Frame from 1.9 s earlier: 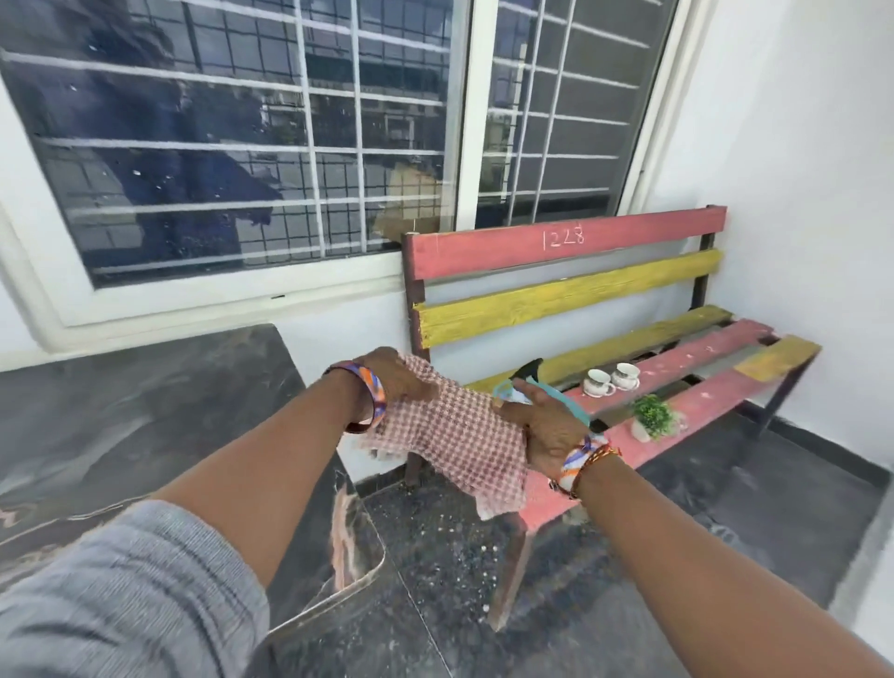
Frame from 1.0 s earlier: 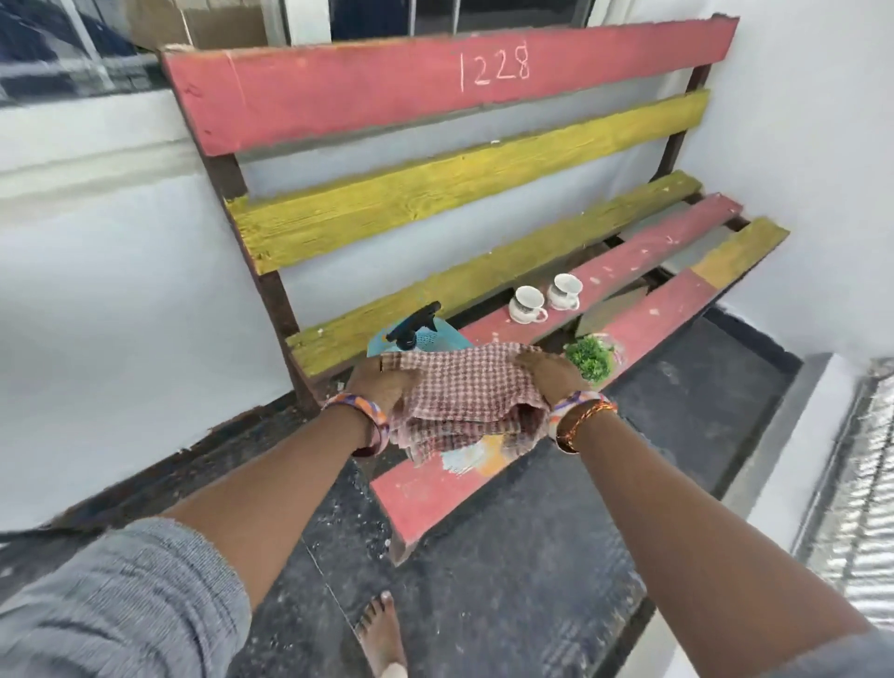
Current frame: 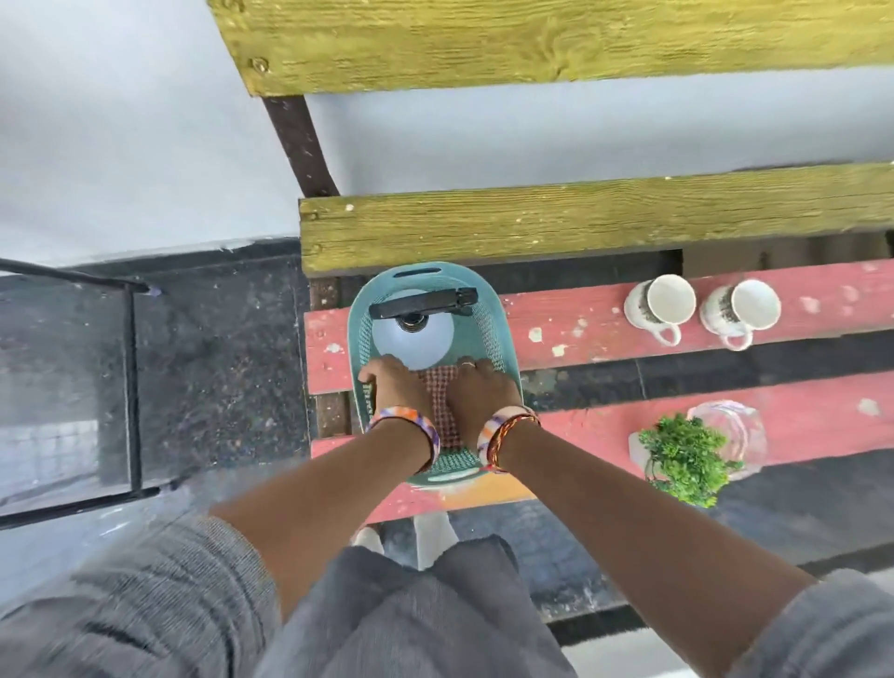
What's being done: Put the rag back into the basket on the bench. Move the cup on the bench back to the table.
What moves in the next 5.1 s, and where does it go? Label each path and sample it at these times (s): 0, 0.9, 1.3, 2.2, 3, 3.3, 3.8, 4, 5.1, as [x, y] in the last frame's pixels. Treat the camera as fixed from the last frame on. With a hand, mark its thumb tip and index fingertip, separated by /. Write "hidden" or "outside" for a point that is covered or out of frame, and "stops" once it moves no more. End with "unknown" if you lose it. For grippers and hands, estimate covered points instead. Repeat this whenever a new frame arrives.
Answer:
red checkered rag: [439, 398] [452, 430] stops
white ceramic cup: [661, 305] [661, 305] [661, 305] [671, 301] outside hidden hidden hidden hidden
white ceramic cup: [742, 310] [742, 310] [742, 310] [725, 306] [292, 311] outside outside outside outside
left hand: [401, 392]/[386, 382] [444, 405]/[446, 406] [619, 395]/[623, 378] [671, 315]/[666, 266] outside unknown
right hand: [462, 385]/[460, 367] [492, 420]/[478, 415] [655, 414]/[628, 391] [720, 316]/[737, 276] [213, 322]/[319, 176] outside outside outside outside

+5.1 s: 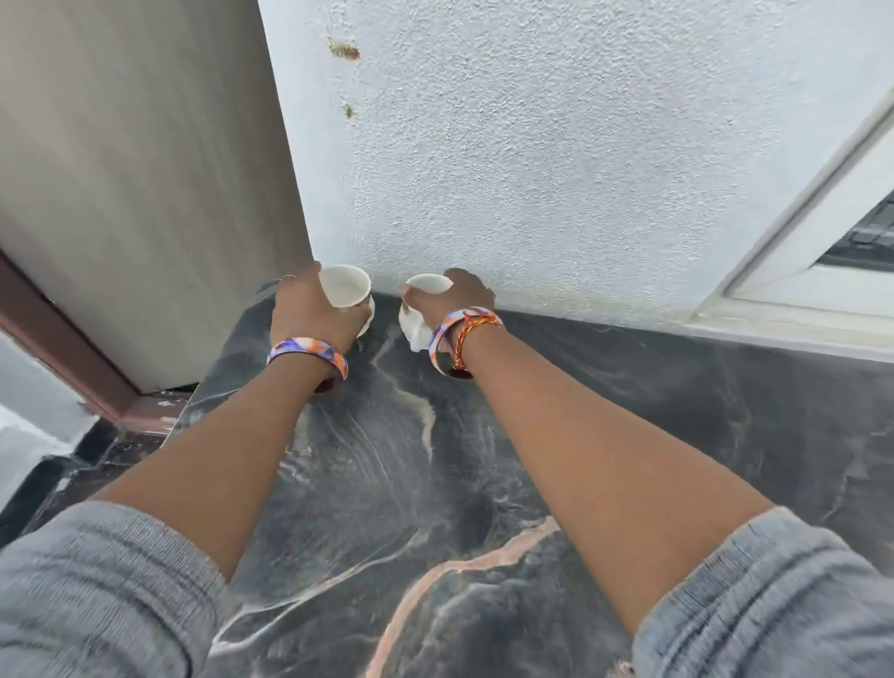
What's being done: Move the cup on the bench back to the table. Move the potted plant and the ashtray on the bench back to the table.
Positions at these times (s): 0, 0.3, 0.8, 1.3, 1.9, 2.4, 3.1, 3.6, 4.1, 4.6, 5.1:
left hand: [375, 294]/[337, 280] [370, 290]/[323, 271] [364, 291]/[319, 252] [641, 409]/[640, 413] outside outside outside outside outside outside outside
right hand: [398, 286]/[434, 285] [413, 292]/[426, 287] [434, 276]/[462, 263] [651, 423]/[633, 436] outside unknown

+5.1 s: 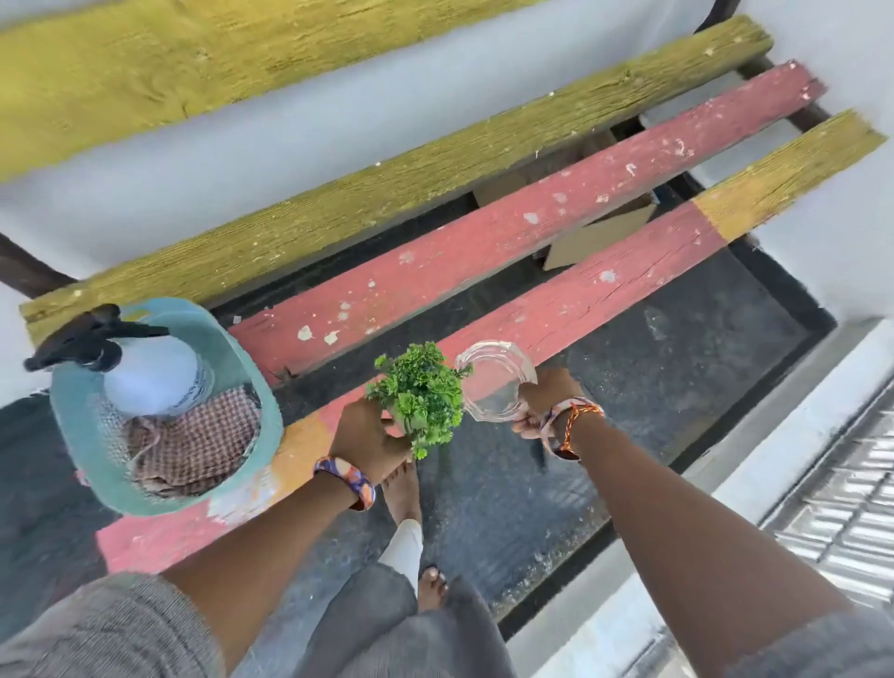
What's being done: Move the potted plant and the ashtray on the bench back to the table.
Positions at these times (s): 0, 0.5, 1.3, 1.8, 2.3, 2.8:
small green potted plant: [418, 396] outside hidden hidden hidden hidden
clear glass ashtray: [494, 380] [113, 395] outside outside outside outside
left hand: [429, 428]/[409, 417] outside unknown
right hand: [513, 392]/[512, 397] [164, 412]/[155, 427] unknown

